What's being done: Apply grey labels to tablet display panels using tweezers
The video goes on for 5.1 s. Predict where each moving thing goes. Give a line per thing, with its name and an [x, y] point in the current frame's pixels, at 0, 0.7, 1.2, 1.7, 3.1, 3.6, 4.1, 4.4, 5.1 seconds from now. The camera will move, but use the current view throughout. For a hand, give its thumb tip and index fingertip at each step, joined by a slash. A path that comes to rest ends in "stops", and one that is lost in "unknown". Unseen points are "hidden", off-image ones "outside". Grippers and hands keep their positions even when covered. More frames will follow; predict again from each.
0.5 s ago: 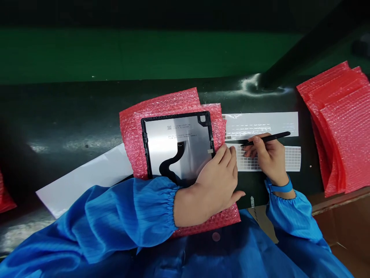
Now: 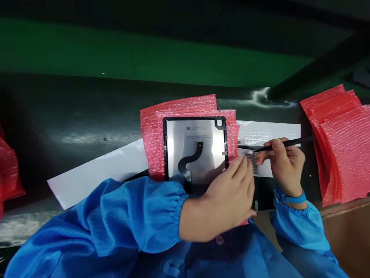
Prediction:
black tweezers: [277, 146] [188, 135] [190, 136] [192, 135] [262, 135] [280, 125] [260, 134] stops
tablet display panel: [195, 158] [195, 158] [195, 158] [195, 158] [189, 141] [191, 32] [82, 13] stops
red bubble-wrap pouch: [196, 164] [196, 164] [196, 164] [196, 164] [190, 151] [195, 40] [88, 20] stops
left hand: [256, 208]/[249, 170] [206, 205]/[204, 166] [200, 197]/[201, 170] [197, 197]/[197, 176] [178, 113]/[163, 91] [195, 9]/outside [217, 82]/[217, 77] [239, 178]/[233, 152] [227, 188]/[225, 168]
right hand: [273, 138]/[266, 147] [168, 136]/[178, 143] [172, 138]/[177, 144] [173, 139]/[177, 146] [262, 128]/[247, 134] [273, 118]/[264, 124] [250, 131]/[246, 138] stops

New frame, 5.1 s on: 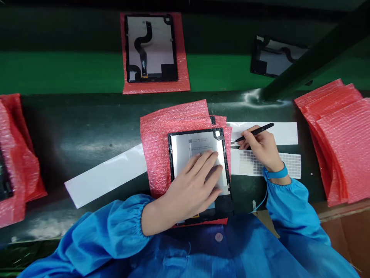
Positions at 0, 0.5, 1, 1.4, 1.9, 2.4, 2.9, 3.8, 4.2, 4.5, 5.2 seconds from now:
black tweezers: [254, 133] [256, 130] [245, 146] [245, 146] [245, 145] [325, 145] [351, 151] [225, 153] [224, 155] [223, 158] [250, 149]
tablet display panel: [279, 58] [279, 58] [279, 58] [279, 58] [279, 58] [279, 58] [279, 58] [279, 58] [201, 59] [197, 53] [180, 168]
red bubble-wrap pouch: hidden hidden hidden hidden hidden [360, 147] [357, 152] [195, 189] [195, 185] [197, 177] [197, 177]
left hand: [221, 188]/[219, 169] [217, 189]/[219, 169] [221, 186]/[220, 169] [222, 186]/[223, 168] [224, 186]/[226, 164] [220, 184]/[223, 161] [220, 177]/[221, 159] [157, 140]/[149, 131] [173, 54]/[164, 58] [171, 41]/[167, 47] [196, 214]/[187, 182]
right hand: [242, 131]/[242, 137] [248, 127]/[246, 136] [236, 144]/[234, 152] [237, 144]/[235, 152] [237, 144]/[235, 151] [317, 133]/[295, 145] [341, 146]/[336, 150] [208, 160]/[215, 145] [214, 155]/[219, 141] [218, 155]/[223, 139] [240, 148]/[237, 141]

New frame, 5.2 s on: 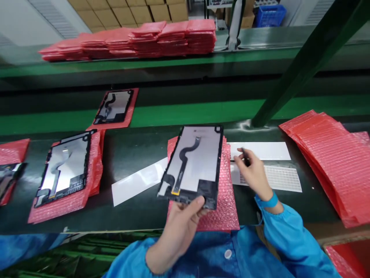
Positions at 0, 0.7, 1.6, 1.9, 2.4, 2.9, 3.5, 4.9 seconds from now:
black tweezers: [245, 158] [244, 136] [246, 137] [246, 136] [250, 141] [241, 155] stops
tablet display panel: [194, 164] [205, 173] stops
right hand: [236, 156]/[235, 153] [240, 133]/[238, 139] [237, 136]/[238, 141] [237, 136]/[238, 141] [245, 135]/[244, 144] [235, 150]/[235, 158] stops

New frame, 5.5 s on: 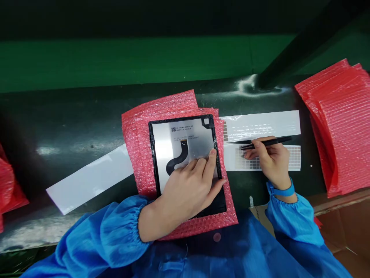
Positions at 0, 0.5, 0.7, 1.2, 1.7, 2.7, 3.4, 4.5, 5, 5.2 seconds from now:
black tweezers: [267, 143] [261, 142] [262, 142] [261, 142] [264, 140] [169, 139] [168, 135] [273, 117] [255, 114] [245, 112]
tablet display panel: [187, 166] [187, 166] [187, 166] [187, 166] [187, 166] [187, 166] [187, 166] [184, 92] [174, 54] [170, 39]
red bubble-wrap pouch: [190, 172] [190, 172] [190, 172] [190, 172] [190, 172] [190, 172] [190, 172] [183, 100] [174, 62] [170, 48]
left hand: [223, 177]/[214, 151] [241, 195]/[228, 163] [240, 196]/[228, 163] [241, 196]/[230, 164] [243, 198]/[231, 163] [198, 207]/[191, 165] [190, 199]/[183, 171] [163, 58]/[164, 61] unknown
right hand: [255, 142]/[253, 144] [250, 142]/[248, 145] [250, 141]/[248, 145] [250, 140]/[249, 144] [256, 136]/[254, 143] [151, 141]/[164, 148] [149, 134]/[168, 143] [270, 108]/[258, 119] [243, 112]/[242, 118] [234, 111]/[235, 116]

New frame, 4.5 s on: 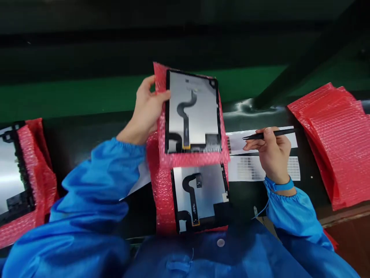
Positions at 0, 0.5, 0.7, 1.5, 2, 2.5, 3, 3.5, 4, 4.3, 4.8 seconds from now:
black tweezers: [268, 134] [254, 131] [246, 129] [246, 128] [247, 129] [263, 159] [261, 159] [265, 158] [189, 160] stops
tablet display panel: [193, 112] [185, 81] [182, 70] [121, 76] stops
red bubble-wrap pouch: [192, 117] [184, 86] [182, 75] [131, 74] stops
right hand: [265, 127]/[257, 135] [244, 129]/[244, 134] [236, 128]/[237, 132] [235, 127]/[237, 132] [236, 126]/[238, 131] [254, 157]/[254, 161] [250, 159]/[250, 161] [257, 153]/[256, 160] [174, 163]/[183, 166] stops

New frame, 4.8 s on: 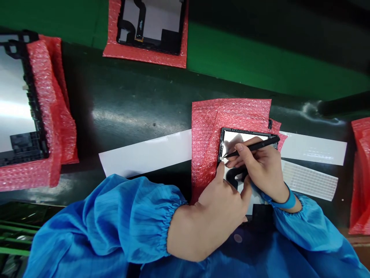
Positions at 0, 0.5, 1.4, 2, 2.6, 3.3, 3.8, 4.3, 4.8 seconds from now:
black tweezers: [252, 148] [289, 148] [330, 158] outside outside [320, 189] [356, 171] [369, 170] outside
tablet display panel: [247, 178] [247, 178] [274, 108] [304, 69] hidden hidden hidden hidden hidden
red bubble-wrap pouch: [242, 172] [242, 172] [266, 102] [302, 60] hidden hidden hidden hidden hidden
tablet display panel: outside outside outside outside outside outside [346, 56] [335, 51] [269, 125]
red bubble-wrap pouch: hidden hidden outside outside outside [270, 202] [292, 166] [302, 159] [307, 157]
left hand: [241, 215]/[241, 180] [241, 195]/[231, 168] [258, 82]/[259, 63] unknown
right hand: [236, 146]/[235, 152] [276, 142]/[265, 150] [345, 151]/[312, 151] outside outside [289, 184]/[294, 161] [331, 163]/[319, 158] [354, 158]/[338, 152] [362, 161]/[336, 151]

